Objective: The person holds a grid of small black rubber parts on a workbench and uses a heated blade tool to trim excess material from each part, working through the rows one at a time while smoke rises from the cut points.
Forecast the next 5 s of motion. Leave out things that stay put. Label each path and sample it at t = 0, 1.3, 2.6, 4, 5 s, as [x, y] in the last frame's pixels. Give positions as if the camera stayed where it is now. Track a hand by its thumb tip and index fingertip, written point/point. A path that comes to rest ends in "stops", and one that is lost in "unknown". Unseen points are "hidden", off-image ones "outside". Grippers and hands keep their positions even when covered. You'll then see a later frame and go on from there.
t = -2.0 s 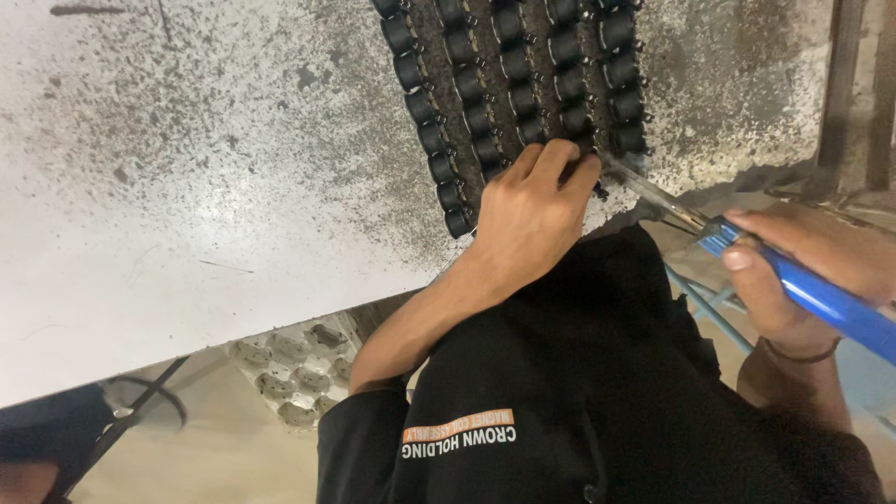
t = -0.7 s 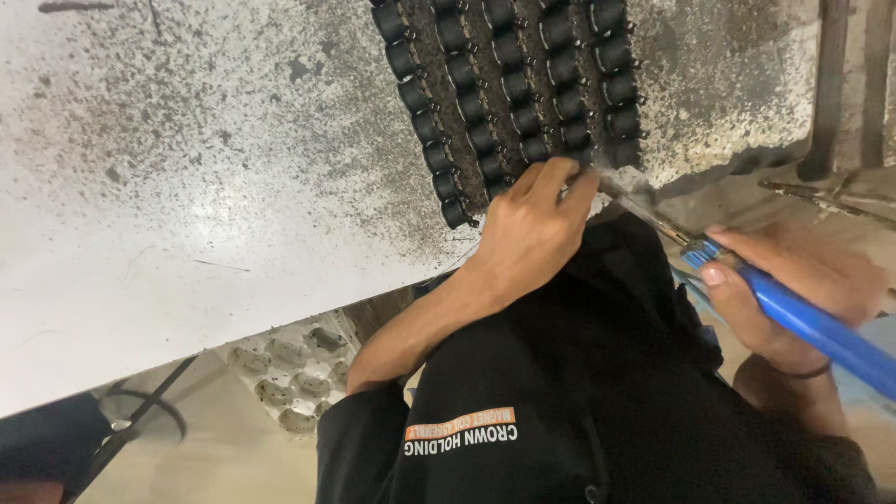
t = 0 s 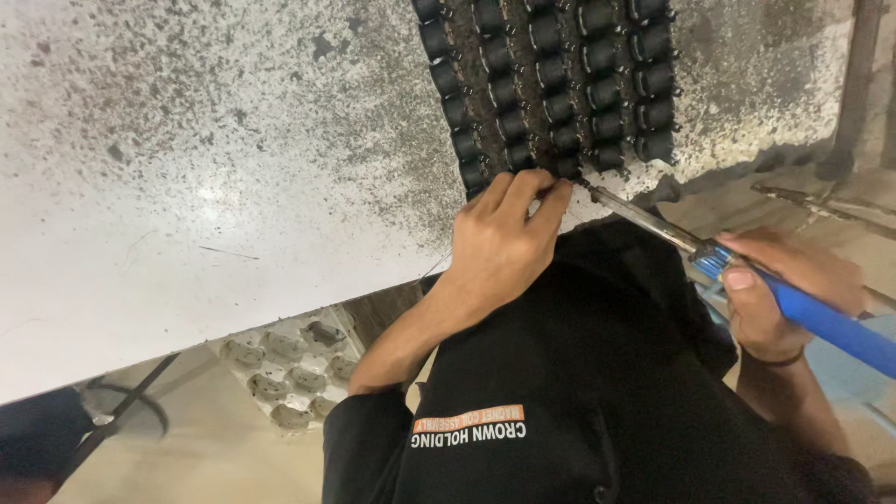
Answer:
blue-handled soldering iron: [742, 276] [766, 232] [746, 194] [754, 160] [733, 179]
thin solder wire: hidden [541, 171] [566, 114] [537, 106] hidden
left hand: [550, 199]/[563, 182] [500, 199]/[517, 168] [538, 140]/[552, 104] [521, 127]/[521, 99] [542, 114]/[565, 72]
right hand: [731, 268]/[731, 238] [773, 226]/[770, 208] [748, 190]/[746, 167] [735, 165]/[736, 143] [685, 158]/[703, 123]

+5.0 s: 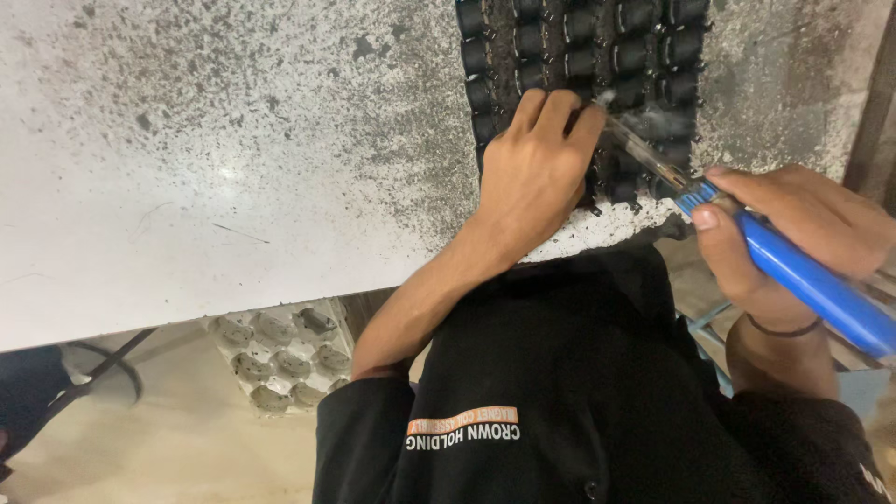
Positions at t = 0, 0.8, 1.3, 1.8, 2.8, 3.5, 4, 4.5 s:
blue-handled soldering iron: [742, 232] [748, 176] [726, 200] [784, 139] [799, 97] [789, 81] [828, 52] [811, 23]
thin solder wire: hidden [594, 81] [591, 56] [588, 24] outside hidden hidden outside
left hand: [567, 143]/[595, 107] [552, 108]/[579, 76] [568, 113]/[591, 71] [534, 74]/[571, 13] [533, 23]/outside [558, 42]/[577, 6] outside outside
right hand: [699, 206]/[720, 176] [742, 171]/[751, 153] [684, 186]/[709, 147] [775, 119]/[773, 102] [789, 70]/[783, 55] [740, 46]/[756, 13] [805, 13]/outside outside

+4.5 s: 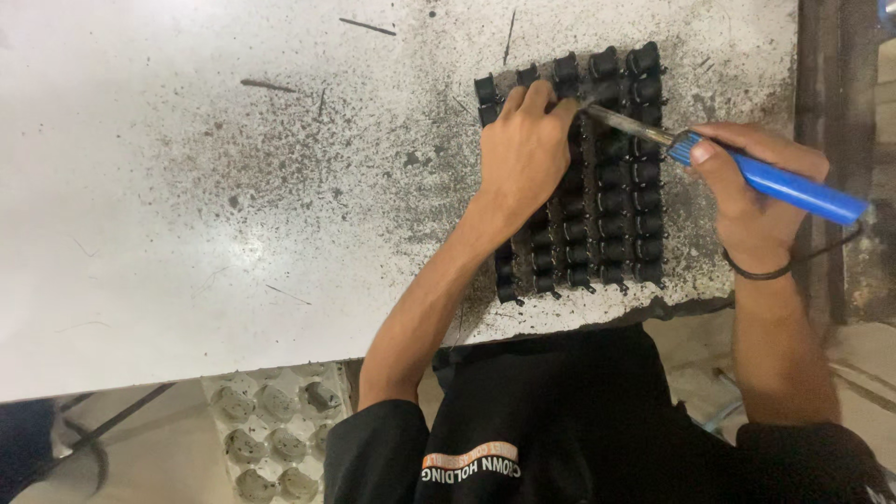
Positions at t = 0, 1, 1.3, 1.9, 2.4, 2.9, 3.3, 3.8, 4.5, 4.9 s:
blue-handled soldering iron: [720, 161] [725, 115] [722, 115] [719, 132] [672, 129] [672, 129] [694, 129] [676, 166] [671, 168] [668, 167]
thin solder wire: [580, 108] [574, 76] [580, 80] [507, 26] [536, 89] [535, 101] [535, 109] [534, 120] [537, 119] hidden
left hand: [553, 124]/[569, 103] [540, 98]/[554, 83] [552, 106]/[561, 89] [483, 80]/[497, 51] [507, 121]/[519, 98] [511, 114]/[524, 87] [508, 101]/[512, 88] [509, 135]/[521, 122] [514, 138]/[522, 129] [520, 135]/[530, 124]
right hand: [692, 141]/[697, 125] [706, 97]/[706, 83] [694, 97]/[696, 89] [714, 117]/[698, 100] [654, 112]/[654, 100] [641, 115]/[646, 102] [673, 112]/[667, 96] [651, 151]/[655, 136] [643, 149]/[645, 135] [638, 149]/[645, 136]

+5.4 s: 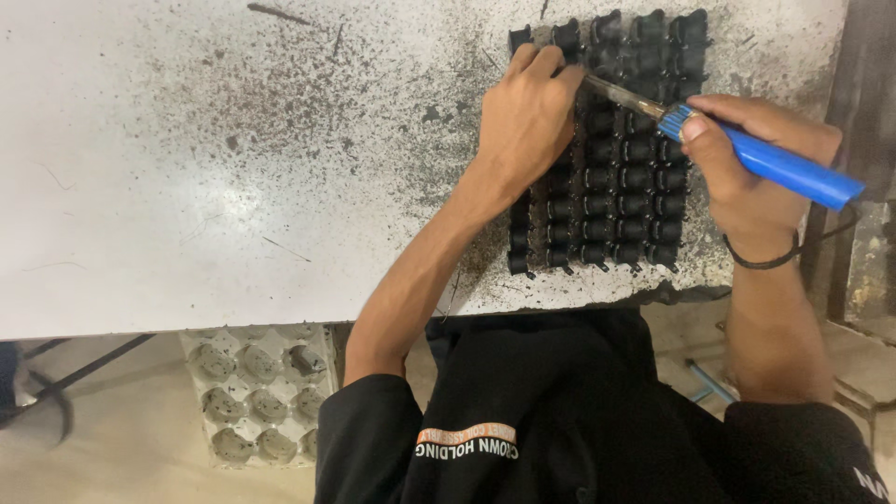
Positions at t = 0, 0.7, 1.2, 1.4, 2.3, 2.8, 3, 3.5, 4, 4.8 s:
blue-handled soldering iron: [720, 140] [712, 181] [703, 183] [737, 196] [716, 220] [703, 256] [705, 256] [691, 256] [704, 285] [686, 291]
thin solder wire: hidden [572, 111] [551, 108] [543, 106] [568, 136] [569, 171] [569, 168] [567, 184] [564, 199] hidden
left hand: [557, 103]/[574, 76] [543, 128]/[559, 106] [556, 126]/[568, 100] [532, 125]/[534, 109] [555, 144]/[555, 129] [549, 180]/[561, 164] [550, 182]/[561, 163] [556, 187]/[573, 158] [542, 220]/[554, 197] [555, 218]/[567, 197]
right hand: [696, 119]/[697, 107] [697, 162]/[698, 151] [680, 167]/[689, 146] [729, 175]/[724, 156] [687, 191]/[695, 167] [690, 236]/[691, 217] [688, 233]/[691, 215] [661, 230]/[675, 208] [696, 269]/[694, 251] [654, 263]/[667, 240]

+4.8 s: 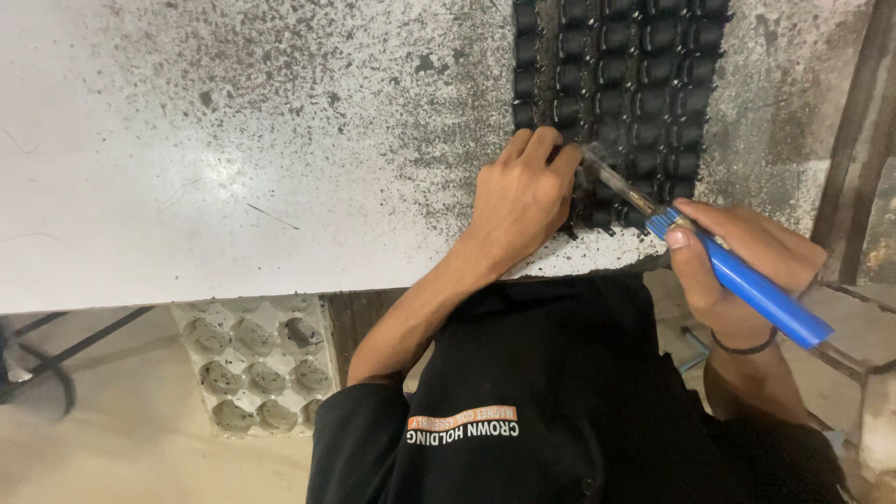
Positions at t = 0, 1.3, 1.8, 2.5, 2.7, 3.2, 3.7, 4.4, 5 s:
blue-handled soldering iron: [704, 252] [734, 274] [706, 296] [691, 310] [727, 306] [699, 329] [680, 336] outside outside
thin solder wire: hidden hidden [571, 210] [561, 202] [558, 199] [567, 231] hidden hidden hidden
left hand: [561, 178]/[574, 154] [556, 194]/[561, 174] [547, 226]/[560, 204] [562, 223]/[573, 206] [545, 210]/[551, 193] [543, 252]/[557, 230] [553, 257]/[567, 236] [630, 392]/[673, 429] [692, 418]/[712, 415]
right hand: [671, 223]/[684, 198] [710, 248]/[712, 223] [699, 290]/[702, 266] [659, 307]/[659, 288] [703, 286]/[705, 257] [687, 323]/[694, 297] [659, 323]/[671, 294] outside outside

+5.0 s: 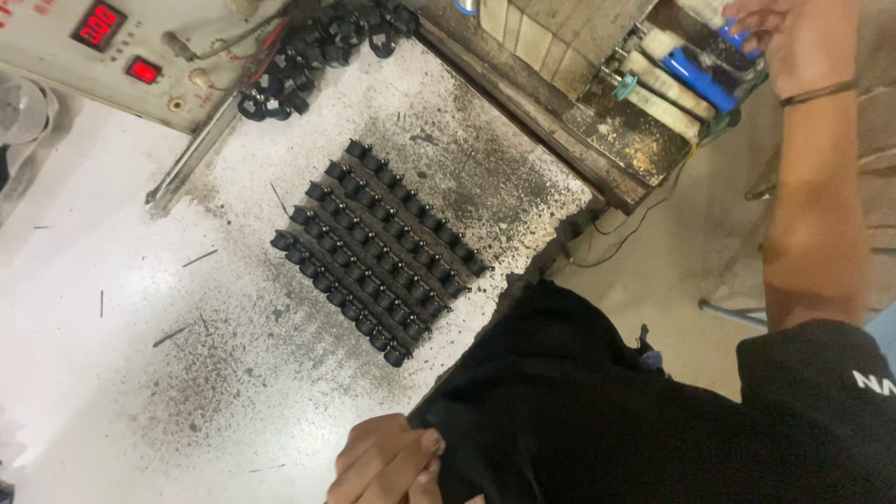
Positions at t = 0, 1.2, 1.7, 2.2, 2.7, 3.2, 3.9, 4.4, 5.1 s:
blue-handled soldering iron: [731, 28] outside hidden hidden hidden hidden hidden hidden hidden
cream-handled soldering iron with teal collar: [627, 88] [681, 168] [421, 285] [452, 299] [447, 378] [406, 402] [416, 368] [384, 393] [392, 361]
thin solder wire: hidden hidden hidden [408, 399] [371, 375] [368, 368] [364, 359] [357, 362] [353, 345]
left hand: [423, 445]/[424, 436] [523, 350]/[531, 339] [460, 302]/[464, 293] [399, 405]/[395, 394] [375, 394]/[362, 380] [389, 392]/[374, 371] [363, 377]/[353, 362] [359, 382]/[347, 363] [351, 363]/[346, 351]
right hand: outside [693, 187]/[712, 184] [498, 353]/[485, 362] [490, 306]/[474, 280] [476, 375]/[470, 350] [434, 391]/[426, 368] [437, 365]/[440, 333] [408, 388]/[407, 363] [411, 358]/[408, 330]

